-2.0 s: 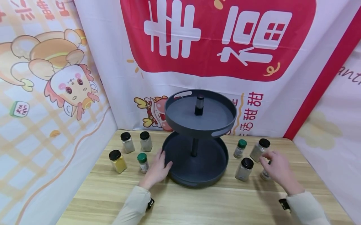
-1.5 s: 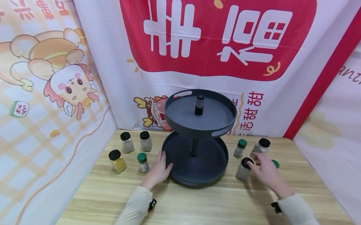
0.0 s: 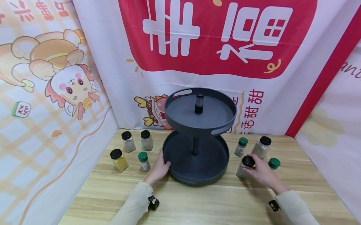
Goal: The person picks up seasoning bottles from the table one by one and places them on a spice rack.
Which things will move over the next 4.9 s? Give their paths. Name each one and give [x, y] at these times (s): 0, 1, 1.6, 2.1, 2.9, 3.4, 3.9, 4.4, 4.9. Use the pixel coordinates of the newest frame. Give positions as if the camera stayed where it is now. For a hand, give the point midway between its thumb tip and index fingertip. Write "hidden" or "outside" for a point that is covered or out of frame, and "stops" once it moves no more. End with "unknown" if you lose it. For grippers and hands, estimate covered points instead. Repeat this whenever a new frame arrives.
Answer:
square spice jar with black cap: [244, 167] [243, 168] [243, 164] [240, 157] [231, 149] [227, 147] [224, 144] [220, 143] [217, 143]
right hand: [242, 162] [241, 162] [241, 158] [238, 151] [228, 143] [222, 142] [219, 137] [215, 133] [214, 130]

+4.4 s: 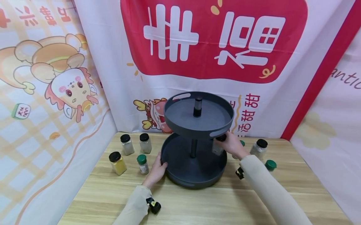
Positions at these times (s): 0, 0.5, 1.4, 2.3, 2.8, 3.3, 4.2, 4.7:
square spice jar with black cap: [218, 145] [215, 145] [214, 145] [215, 146] [215, 146] [211, 143] stops
right hand: [213, 135] [212, 133] [211, 131] [211, 133] [211, 132] [216, 135] [235, 142] [244, 146]

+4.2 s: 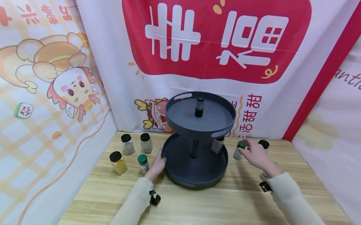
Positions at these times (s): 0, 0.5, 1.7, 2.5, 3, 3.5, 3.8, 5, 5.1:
left hand: [160, 152] [162, 153] [162, 157] [162, 160] [162, 161] [163, 162] [162, 161] [160, 153] [160, 152]
right hand: [236, 143] [245, 146] [261, 160] [267, 164] [266, 166] [266, 167] [266, 167] [259, 166] [257, 166]

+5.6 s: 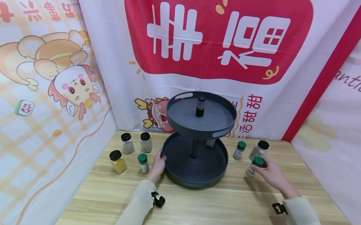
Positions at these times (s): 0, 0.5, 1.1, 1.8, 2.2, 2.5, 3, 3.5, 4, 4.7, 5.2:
small spice bottle with green cap: [255, 166] [244, 158] [234, 150] [224, 147] [221, 146] [221, 147] [220, 147] [218, 147] stops
right hand: [249, 162] [240, 155] [230, 147] [220, 142] [216, 139] [216, 139] [215, 141] [214, 141] [214, 141] [215, 139] [223, 141]

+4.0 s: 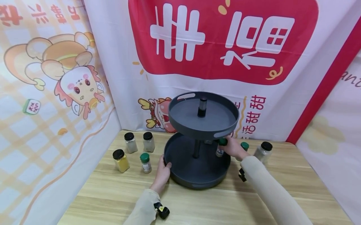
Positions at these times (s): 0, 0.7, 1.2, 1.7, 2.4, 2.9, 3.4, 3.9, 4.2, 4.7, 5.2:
small spice bottle with green cap: [244, 148] [244, 148] [244, 148] [244, 148] [244, 148] [244, 148] [244, 148] [244, 148] [244, 148] [237, 154] [236, 154]
left hand: [165, 157] [164, 158] [164, 158] [162, 154] [164, 150] [163, 148] [164, 150] [164, 151] [164, 152] [164, 154] unknown
right hand: [216, 141] [217, 140] [226, 141] [233, 147] [244, 158] [247, 155] [246, 152] [244, 148] [243, 146] stops

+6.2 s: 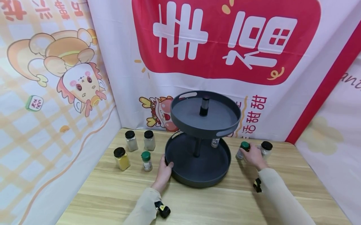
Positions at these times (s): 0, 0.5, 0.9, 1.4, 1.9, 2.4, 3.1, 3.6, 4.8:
small spice bottle with green cap: [242, 151] [242, 148] [241, 145] [234, 144] [229, 147] [227, 149] stops
right hand: [240, 146] [241, 143] [239, 140] [231, 139] [226, 142] [223, 145] stops

